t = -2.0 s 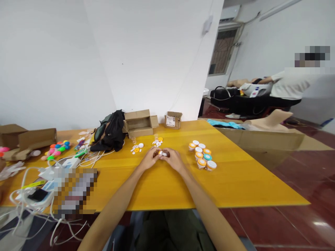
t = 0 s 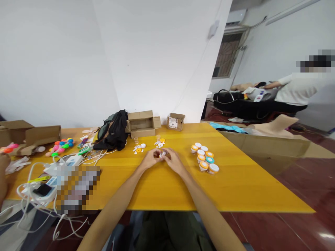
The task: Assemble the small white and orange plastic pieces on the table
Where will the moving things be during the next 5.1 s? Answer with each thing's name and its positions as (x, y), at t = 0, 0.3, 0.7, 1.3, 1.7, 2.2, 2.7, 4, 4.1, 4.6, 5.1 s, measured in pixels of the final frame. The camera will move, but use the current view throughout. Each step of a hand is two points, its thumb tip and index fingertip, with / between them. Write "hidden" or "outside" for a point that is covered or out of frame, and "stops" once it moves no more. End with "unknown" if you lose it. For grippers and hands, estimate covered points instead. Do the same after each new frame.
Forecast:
left hand: (166, 159)/(162, 155) (167, 160)/(161, 153) (166, 160)/(161, 152) (166, 161)/(162, 152) (166, 161)/(162, 151) (166, 165)/(163, 153) (158, 157)/(153, 148) (165, 161)/(162, 153) (165, 161)/(162, 153) stops

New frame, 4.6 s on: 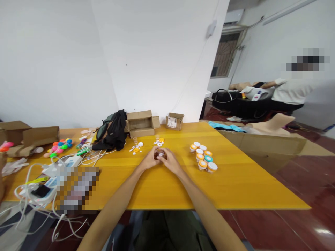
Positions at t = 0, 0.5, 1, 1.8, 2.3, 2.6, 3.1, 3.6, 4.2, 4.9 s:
small orange and clear plastic container: (159, 155) (159, 154) (158, 154) (158, 154) (157, 156) (157, 156) (157, 151) (157, 152) (158, 153) (152, 148)
left hand: (164, 161)/(161, 151) (163, 162)/(162, 150) (162, 162)/(162, 150) (163, 162)/(162, 150) (161, 162)/(163, 153) (161, 161)/(163, 156) (163, 154)/(160, 150) (162, 154)/(160, 153) (163, 154)/(163, 155) (156, 147)/(155, 146)
right hand: (158, 157)/(155, 150) (158, 157)/(156, 150) (159, 157)/(156, 149) (161, 152)/(160, 146) (166, 153)/(163, 150) (166, 153)/(164, 148) (160, 150)/(160, 152) (161, 151)/(160, 151) (158, 154)/(159, 154) (156, 158)/(157, 158)

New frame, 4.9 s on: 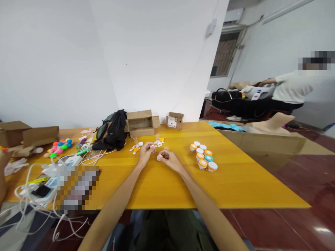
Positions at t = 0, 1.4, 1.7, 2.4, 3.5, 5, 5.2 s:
white round plastic cap: (160, 158) (160, 151) (161, 151) (161, 150) (161, 149) (160, 152) (160, 152)
small orange and clear plastic container: (152, 148) (158, 151) (158, 150) (158, 151) (158, 149) (158, 152) (158, 152)
left hand: (156, 146)/(155, 146) (161, 151)/(161, 148) (161, 150)/(160, 148) (162, 151)/(160, 149) (159, 148)/(160, 147) (161, 151)/(159, 152) (161, 151)/(161, 151)
right hand: (157, 158)/(158, 157) (161, 152)/(158, 154) (163, 152)/(159, 153) (162, 151)/(160, 156) (163, 148)/(162, 156) (158, 152)/(160, 159) (160, 151)/(162, 158)

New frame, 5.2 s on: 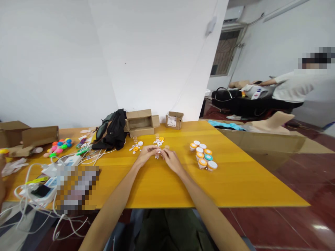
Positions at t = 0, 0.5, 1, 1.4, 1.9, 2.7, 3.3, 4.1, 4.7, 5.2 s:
left hand: (161, 151)/(160, 151) (162, 154)/(162, 150) (162, 154)/(163, 150) (159, 150)/(161, 149) (157, 153)/(158, 154) (157, 156)/(158, 157) (158, 154)/(160, 156) (161, 155)/(161, 150) stops
right hand: (160, 150)/(162, 158) (161, 149)/(162, 158) (161, 149)/(163, 158) (161, 148)/(161, 158) (156, 161)/(155, 162) (164, 154)/(163, 153) (162, 153)/(162, 151) (159, 152)/(159, 153) (159, 152)/(157, 150) (159, 152)/(157, 149)

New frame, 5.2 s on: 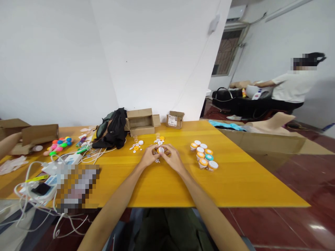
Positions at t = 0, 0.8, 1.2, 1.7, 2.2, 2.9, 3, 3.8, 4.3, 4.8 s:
white round plastic cap: (161, 150) (164, 147) (166, 149) (169, 152) (170, 153) hidden hidden hidden hidden hidden
right hand: (160, 151)/(158, 149) (164, 146)/(161, 144) (165, 147)/(163, 148) (168, 150)/(164, 152) (167, 155)/(165, 151) (164, 153)/(159, 153) (164, 153)/(160, 153) (166, 151)/(162, 153) (166, 155)/(164, 158) (162, 153)/(157, 153)

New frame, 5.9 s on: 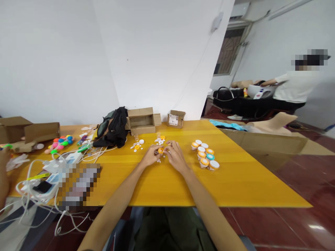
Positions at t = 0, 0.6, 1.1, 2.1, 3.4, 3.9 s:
left hand: (162, 154)/(165, 149) (160, 153)/(163, 145) (163, 154)/(166, 148) (164, 150)/(163, 145) (161, 149)/(159, 148) (159, 146)/(156, 145)
right hand: (165, 150)/(163, 152) (164, 151)/(162, 154) (164, 151)/(160, 153) (165, 150)/(160, 151) (160, 154)/(159, 154) (151, 163)/(152, 164)

